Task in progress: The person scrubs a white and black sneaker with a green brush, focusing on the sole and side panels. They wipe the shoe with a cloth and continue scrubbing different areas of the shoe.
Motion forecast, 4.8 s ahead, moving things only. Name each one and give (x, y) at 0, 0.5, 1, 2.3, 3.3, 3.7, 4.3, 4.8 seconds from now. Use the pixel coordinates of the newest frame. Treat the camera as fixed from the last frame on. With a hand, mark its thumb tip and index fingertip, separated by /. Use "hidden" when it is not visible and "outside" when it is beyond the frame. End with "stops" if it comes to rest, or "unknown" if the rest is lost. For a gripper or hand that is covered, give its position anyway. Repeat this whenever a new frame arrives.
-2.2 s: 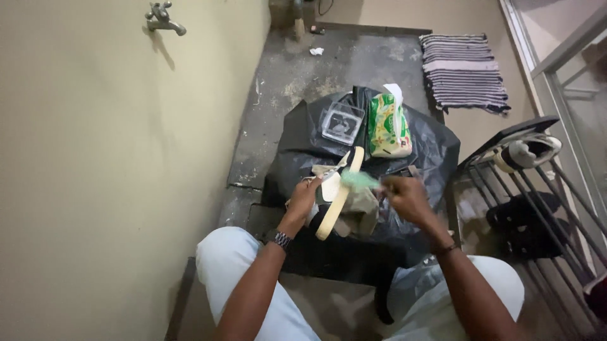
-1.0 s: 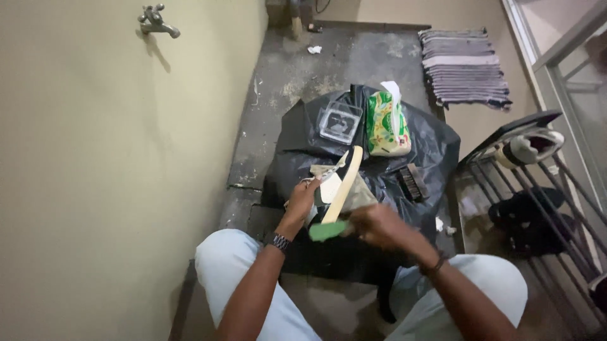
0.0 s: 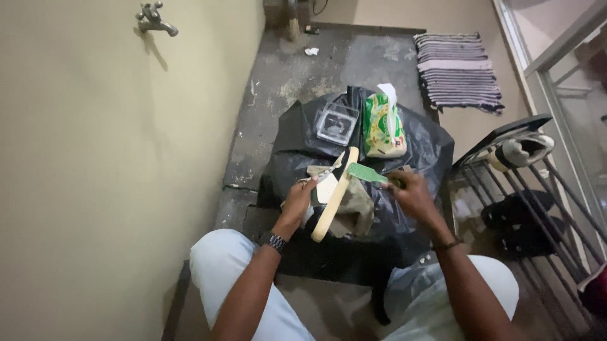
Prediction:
green scrub brush: (368, 174) (357, 180) (333, 221) (334, 234) (367, 166) (356, 173) (334, 222) (322, 242)
right hand: (383, 187)/(381, 179) (370, 191)/(370, 190) (352, 227)/(342, 223) (347, 229)/(345, 226) (379, 178)/(377, 183) (371, 182)/(372, 183) (352, 228)/(346, 222) (349, 240)/(342, 238)

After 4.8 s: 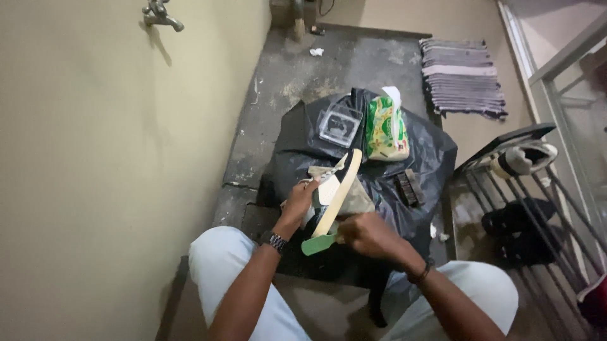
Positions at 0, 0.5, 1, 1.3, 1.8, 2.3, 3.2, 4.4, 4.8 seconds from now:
green scrub brush: (322, 243) (335, 227) (355, 196) (348, 206) (331, 225) (332, 222) (357, 193) (339, 213) (323, 236)
right hand: (348, 242)/(341, 241) (358, 225)/(352, 227) (371, 200)/(369, 192) (364, 210)/(360, 202) (351, 229)/(346, 231) (354, 225)/(346, 223) (373, 199)/(371, 195) (359, 213)/(352, 207) (352, 233)/(337, 231)

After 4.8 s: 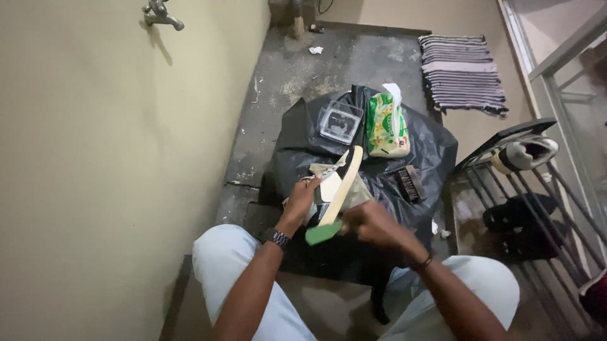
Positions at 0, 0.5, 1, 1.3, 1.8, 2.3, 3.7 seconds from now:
green scrub brush: (325, 232) (344, 206) (363, 178) (361, 180) (362, 171) (341, 204) (346, 217)
right hand: (354, 230)/(339, 227) (366, 207)/(361, 210) (381, 191)/(376, 192) (378, 190)/(375, 182) (375, 187)/(375, 183) (361, 214)/(355, 206) (360, 218)/(357, 209)

